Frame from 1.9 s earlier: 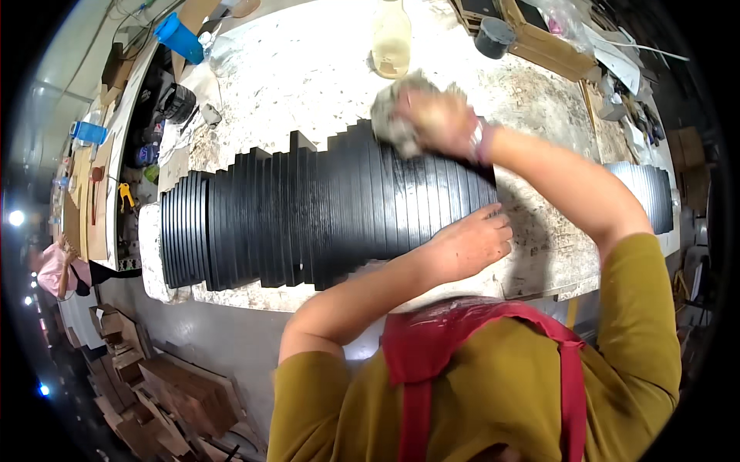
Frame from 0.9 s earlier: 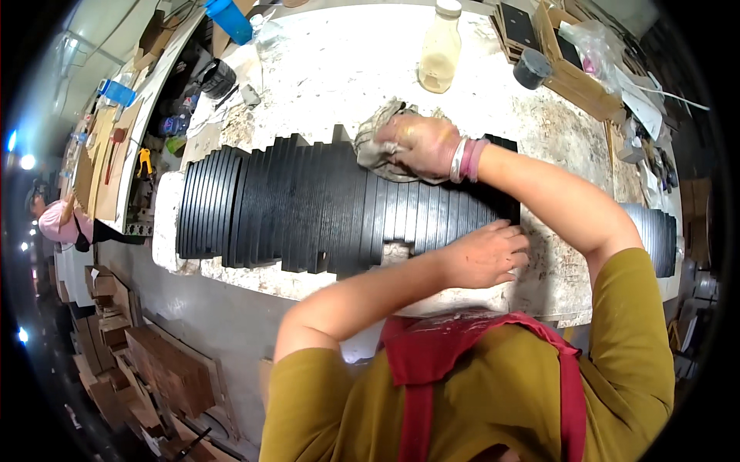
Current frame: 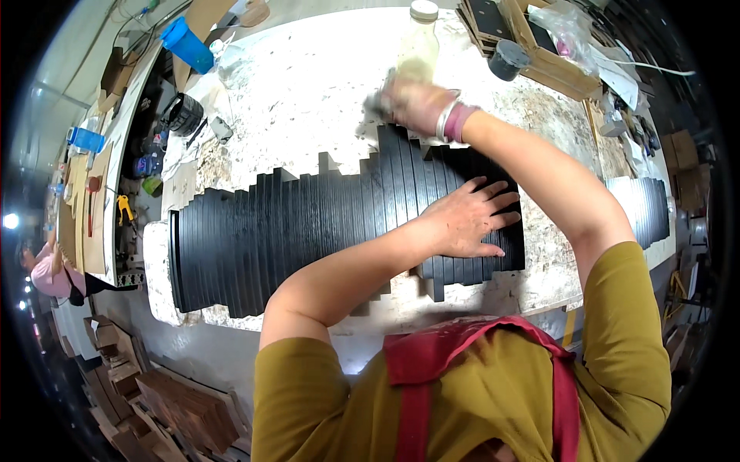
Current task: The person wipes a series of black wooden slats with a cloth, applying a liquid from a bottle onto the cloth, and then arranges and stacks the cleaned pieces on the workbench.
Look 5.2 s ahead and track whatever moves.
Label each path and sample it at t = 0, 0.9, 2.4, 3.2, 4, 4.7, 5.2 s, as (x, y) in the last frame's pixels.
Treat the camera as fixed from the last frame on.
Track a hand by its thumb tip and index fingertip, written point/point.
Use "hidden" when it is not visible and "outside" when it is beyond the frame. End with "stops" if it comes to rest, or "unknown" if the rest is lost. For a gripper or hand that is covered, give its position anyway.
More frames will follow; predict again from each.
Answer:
dirty grey cloth: (387, 104) (481, 235) (413, 198) (403, 278) (496, 318) (528, 248) (538, 310)
long row of black slats: (345, 225) (367, 243) (329, 242) (360, 225) (409, 236) (408, 234) (402, 235)
left hand: (501, 256)/(519, 217) (465, 182)/(485, 161) (403, 153)/(412, 143) (406, 154)/(398, 141) (502, 159)/(508, 138) (529, 181)/(509, 176) (519, 164)/(505, 159)
right hand: (390, 116)/(378, 104) (492, 256)/(485, 250) (407, 192)/(409, 180) (404, 286)/(411, 260) (503, 299)/(509, 291) (517, 261)/(519, 248) (547, 301)/(548, 287)

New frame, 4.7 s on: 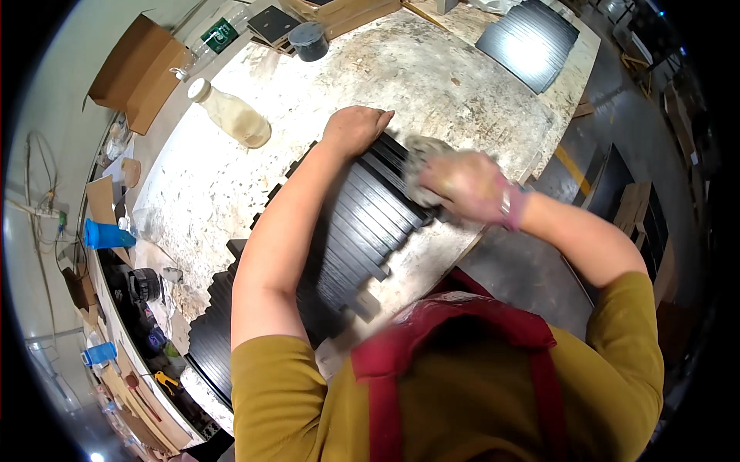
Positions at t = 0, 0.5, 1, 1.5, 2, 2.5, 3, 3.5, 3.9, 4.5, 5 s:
dirty grey cloth: (428, 171) (496, 206) (461, 187) (463, 175) (419, 140) (283, 287) (249, 262) (389, 247) (579, 133) (569, 115) (561, 98)
long row of black slats: (324, 248) (317, 254) (290, 274) (279, 290) (280, 302) (259, 329) (273, 320) (306, 253) stops
left hand: (390, 116)/(377, 127) (366, 114)/(361, 118) (391, 301)/(393, 266) (401, 259)/(399, 227) (281, 195)/(271, 171) (238, 223)/(226, 201) (235, 252)/(236, 242) (215, 251)/(207, 232) (377, 124)/(380, 96) (451, 96)/(442, 87) (509, 55)/(482, 57)
right hand: (428, 189)/(418, 178) (495, 193)/(488, 180) (416, 168)/(411, 161) (413, 151)/(412, 140) (400, 127)/(397, 106) (277, 274)/(273, 270) (239, 276)/(242, 266) (379, 249)/(354, 221) (592, 119)/(574, 111) (574, 95)/(564, 87) (561, 76)/(550, 66)

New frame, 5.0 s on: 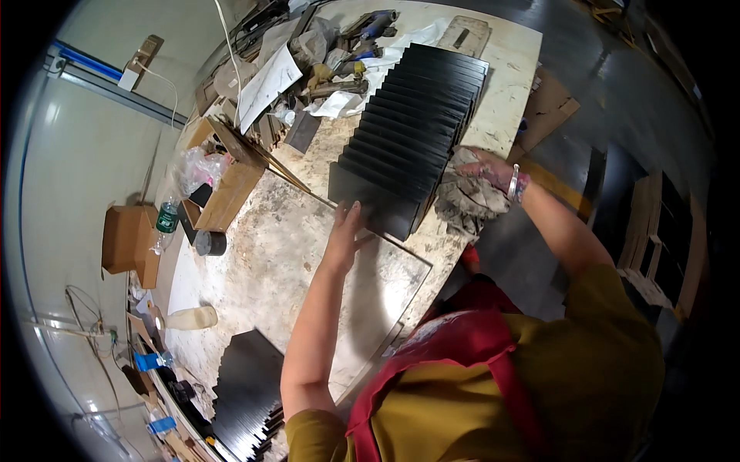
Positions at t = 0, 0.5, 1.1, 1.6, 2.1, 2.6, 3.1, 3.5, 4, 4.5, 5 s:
dirty grey cloth: (468, 199) (448, 207) (457, 203) (412, 290) (410, 270) (380, 294) (319, 301) (279, 342) (226, 301) (246, 320) (274, 348)
bunch of black slats: (384, 182) (368, 194) (376, 180) (354, 231) (323, 254) (260, 348) (236, 365) (221, 372) (221, 372) (248, 367) (260, 363)
left hand: (356, 206)/(346, 202) (367, 210)/(354, 211) (382, 202)/(356, 201) (332, 262)/(324, 242) (322, 285)/(302, 267) (281, 351)/(261, 350) (324, 352)/(309, 343) (323, 357)/(321, 346) (316, 352)/(314, 344) (262, 311)/(254, 298) (261, 308)/(261, 302)
right hand: (463, 166)/(452, 150) (427, 193)/(414, 178) (426, 180)/(405, 180) (384, 279)/(380, 282) (382, 265)/(383, 265) (335, 322)/(325, 323) (287, 302)/(281, 287) (266, 351)/(262, 341) (237, 325)/(233, 324) (272, 349)/(265, 350) (294, 387)/(293, 382)

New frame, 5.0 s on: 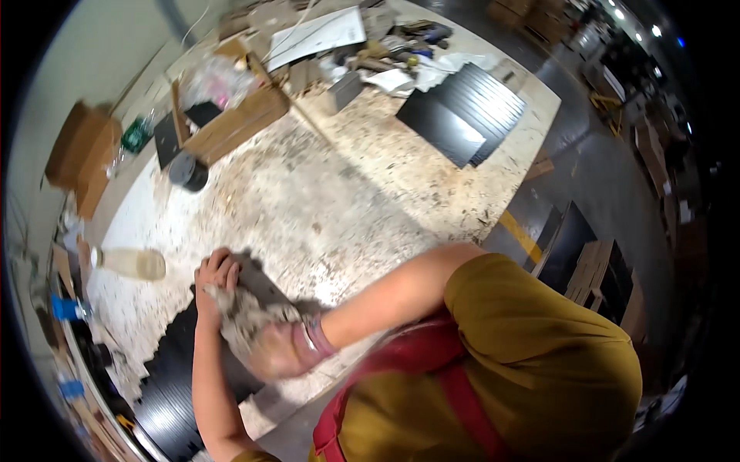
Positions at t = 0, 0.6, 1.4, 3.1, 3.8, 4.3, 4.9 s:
dirty grey cloth: (252, 323) (536, 143) (515, 154) (512, 172) (471, 211) (436, 243) (389, 256)
bunch of black slats: (237, 341) (234, 314) stops
bunch of black slats: (446, 125) (446, 125) (447, 126) (424, 138) (330, 226) (336, 226) (294, 260)
bunch of black slats: (486, 99) (486, 99) (475, 106) (462, 127) stops
single black slat: hidden (274, 271) (274, 271) (274, 271) (274, 271) (278, 252) (255, 281)
left hand: (234, 270)/(235, 262) (296, 226)/(290, 203) (454, 133)/(420, 133) (434, 149)/(386, 123) (349, 230)/(291, 224) (325, 294)/(320, 275) (309, 325)/(297, 298)
right hand: (274, 376)/(273, 370) (541, 123)/(536, 113) (491, 112)/(480, 115) (469, 138)/(462, 102) (493, 219)/(478, 210) (357, 228)/(355, 203) (310, 254)/(315, 222)

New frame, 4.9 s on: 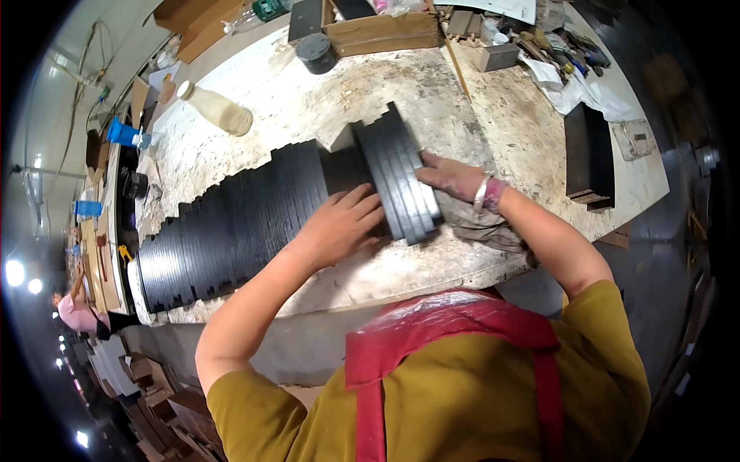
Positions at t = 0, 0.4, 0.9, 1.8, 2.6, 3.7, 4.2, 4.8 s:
dirty grey cloth: (476, 222) (436, 240) (608, 256) (523, 234) (431, 138) (461, 84) (481, 162) (505, 175)
bunch of black slats: (393, 176) (366, 183) (355, 183) (355, 183) (355, 183) (355, 183) hidden hidden
bunch of black slats: (590, 156) (590, 156) (590, 156) (442, 162) (394, 158) (401, 156) stops
left hand: (373, 241)/(378, 210) (347, 227)/(353, 198) (565, 143)/(550, 137) (434, 160)/(410, 141) (466, 231)/(459, 214) (468, 231)/(462, 213) (455, 216)/(453, 198) (474, 154)/(471, 133)
right hand: (412, 177)/(425, 155) (378, 200)/(384, 187) (611, 214)/(604, 204) (472, 186)/(470, 186) (414, 128)/(407, 114) (452, 63)/(447, 52) (473, 223)/(471, 181) (583, 153)/(560, 131)

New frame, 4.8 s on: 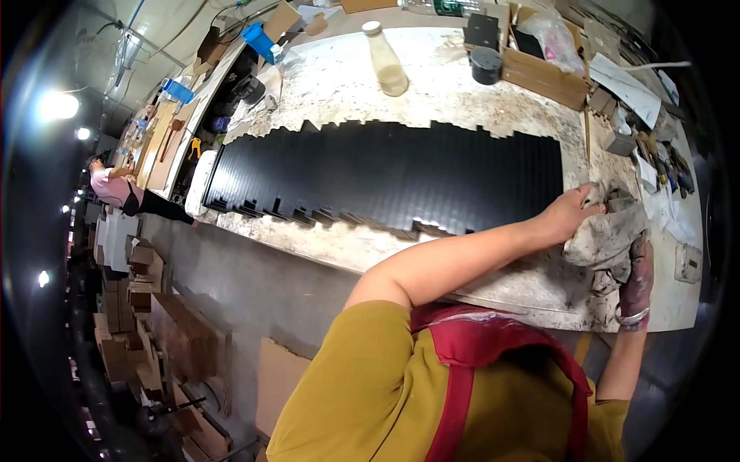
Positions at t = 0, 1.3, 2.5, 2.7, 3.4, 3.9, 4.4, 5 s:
dirty grey cloth: (605, 237) (507, 142) (491, 149) (530, 133) (596, 160) (525, 119) (493, 159) (608, 225)
plastic bottle with white cap: (386, 62) (397, 57) (427, 101) (436, 68) (395, 54) stops
left hand: (601, 205)/(600, 191) (412, 65)/(390, 46) (416, 111)/(446, 88) (419, 86)/(422, 55) (530, 265)/(557, 247) (551, 266)/(551, 262) (539, 266)/(545, 265) (531, 109)/(528, 109)
right hand: (660, 249)/(650, 227) (541, 143)/(520, 129) (530, 141)/(505, 119) (556, 150)/(550, 126) (622, 169)/(612, 159) (532, 132)/(530, 115) (499, 154)/(494, 143) (617, 223)/(627, 214)

